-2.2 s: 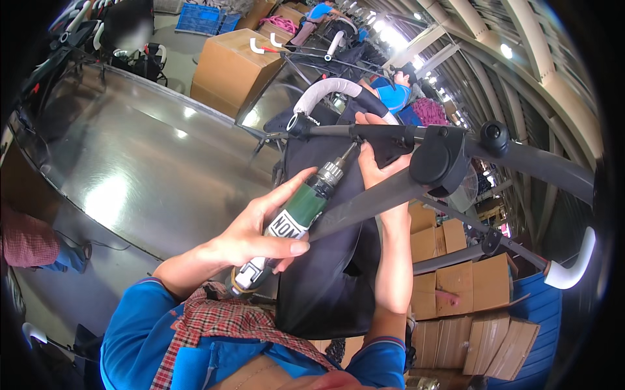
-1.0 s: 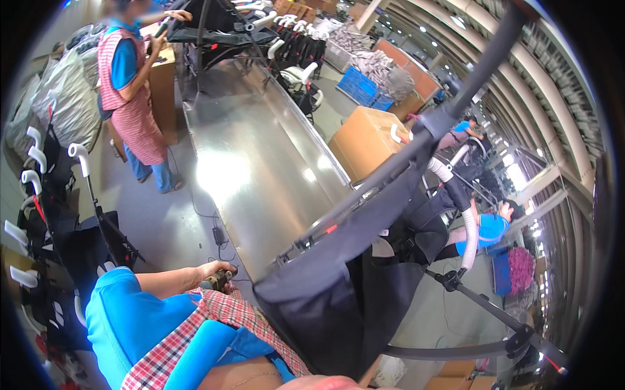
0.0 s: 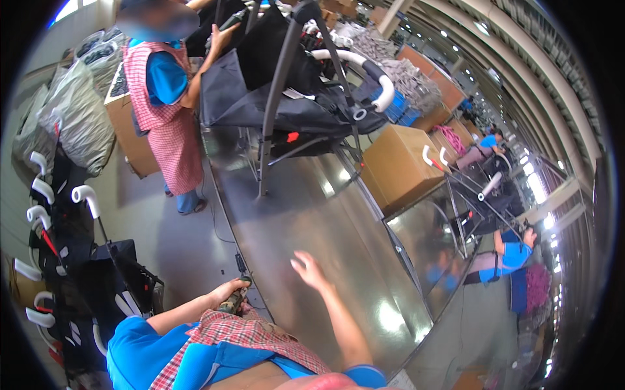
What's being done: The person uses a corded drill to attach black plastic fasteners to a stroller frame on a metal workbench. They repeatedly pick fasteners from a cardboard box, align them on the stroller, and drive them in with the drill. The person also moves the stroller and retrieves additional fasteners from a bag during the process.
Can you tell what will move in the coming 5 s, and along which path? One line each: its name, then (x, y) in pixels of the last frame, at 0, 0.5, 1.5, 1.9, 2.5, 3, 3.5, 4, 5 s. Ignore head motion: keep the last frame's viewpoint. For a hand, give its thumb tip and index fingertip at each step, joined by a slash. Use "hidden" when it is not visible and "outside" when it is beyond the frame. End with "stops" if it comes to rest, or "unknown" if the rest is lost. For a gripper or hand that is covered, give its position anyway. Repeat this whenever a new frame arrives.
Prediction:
green corded drill: (233, 301) (286, 287) (306, 278) stops
left hand: (248, 282)/(247, 286) (294, 289)/(299, 270) (267, 265)/(263, 251) (270, 266)/(266, 252) (271, 269)/(272, 253) stops
right hand: (292, 262)/(296, 252) (307, 389)/(313, 389) (325, 370)/(338, 368) stops

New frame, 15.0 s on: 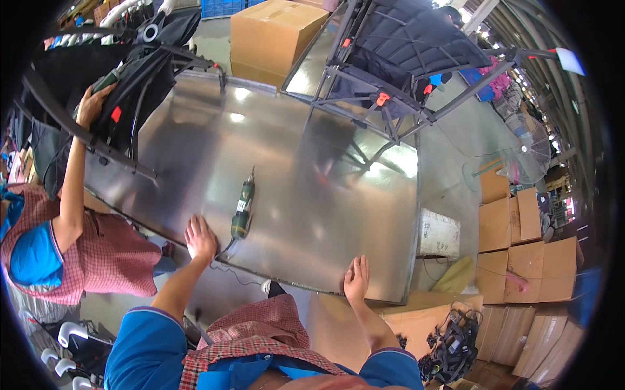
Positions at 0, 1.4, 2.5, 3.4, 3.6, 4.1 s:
green corded drill: (244, 207) (244, 207) (202, 283) outside outside outside
black stroller frame: (395, 68) (400, 69) (372, 206) stops
left hand: (209, 231)/(199, 216) (210, 236)/(199, 220) (189, 267)/(204, 279) (341, 388)/(340, 368) outside/(351, 378) outside/(353, 384)
right hand: (349, 271)/(356, 258) (376, 122)/(374, 130) (345, 323)/(360, 310) (394, 372)/(396, 372) (394, 371)/(396, 372) (399, 371)/(401, 369)

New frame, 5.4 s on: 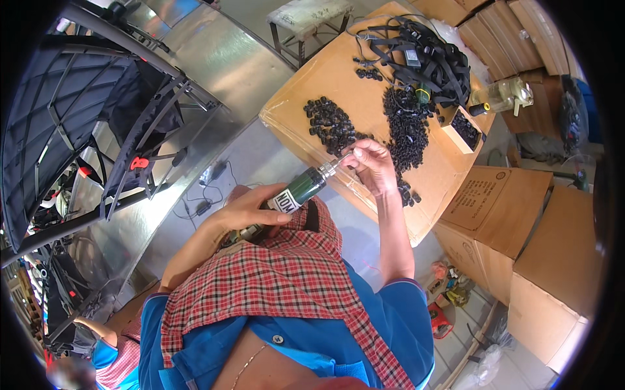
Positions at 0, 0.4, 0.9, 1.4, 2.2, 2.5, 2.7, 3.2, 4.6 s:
green corded drill: (286, 202) (290, 203) (283, 195) (253, 196) (112, 242) (104, 254) (108, 252) (110, 243) (93, 201)
black stroller frame: (93, 122) (93, 122) (93, 122) (93, 122) (93, 122) (93, 122) (79, 108) (72, 114) (88, 103)
small black screw: (349, 154) (354, 160) (346, 142) (311, 129) (101, 171) (80, 188) (83, 186) (84, 177) (69, 170)
black plastic fastener: hidden hidden hidden (404, 121) (106, 159) (79, 186) (81, 184) (83, 175) (76, 158)
left hand: (291, 220)/(300, 191) (293, 222)/(304, 195) (274, 212)/(305, 169) (246, 216)/(276, 159) (120, 260)/(119, 199) (111, 273)/(105, 215) (112, 267)/(110, 213) (116, 259)/(113, 206) (93, 191)/(94, 183)
right hand: (358, 151)/(354, 146) (362, 154)/(357, 154) (394, 132)/(396, 130) (403, 126)/(406, 119) (112, 160)/(103, 153) (90, 156)/(86, 139) (86, 167)/(82, 157) (84, 171)/(78, 155) (88, 146)/(91, 143)

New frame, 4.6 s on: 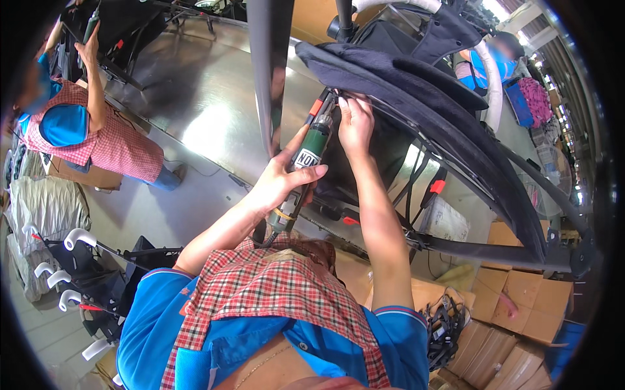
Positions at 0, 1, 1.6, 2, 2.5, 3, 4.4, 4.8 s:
green corded drill: (307, 162) (310, 164) (311, 159) (314, 157) (312, 158) (317, 151) (311, 255) (346, 298)
black stroller frame: (410, 127) (409, 122) (407, 116) (408, 116) (415, 123) (420, 118) (377, 120) (377, 120)
left hand: (325, 169)/(308, 130) (326, 177)/(308, 131) (325, 173)/(310, 129) (323, 165)/(315, 127) (312, 145)/(323, 127) (335, 157)/(322, 116) (311, 257)/(338, 242) (353, 304)/(364, 286)
right hand: (342, 99)/(341, 99) (341, 103)/(340, 98) (342, 99)/(343, 93) (347, 99)/(346, 96) (352, 101)/(353, 97) (353, 89)/(350, 81) (399, 276)/(403, 272) (393, 341)/(396, 339)

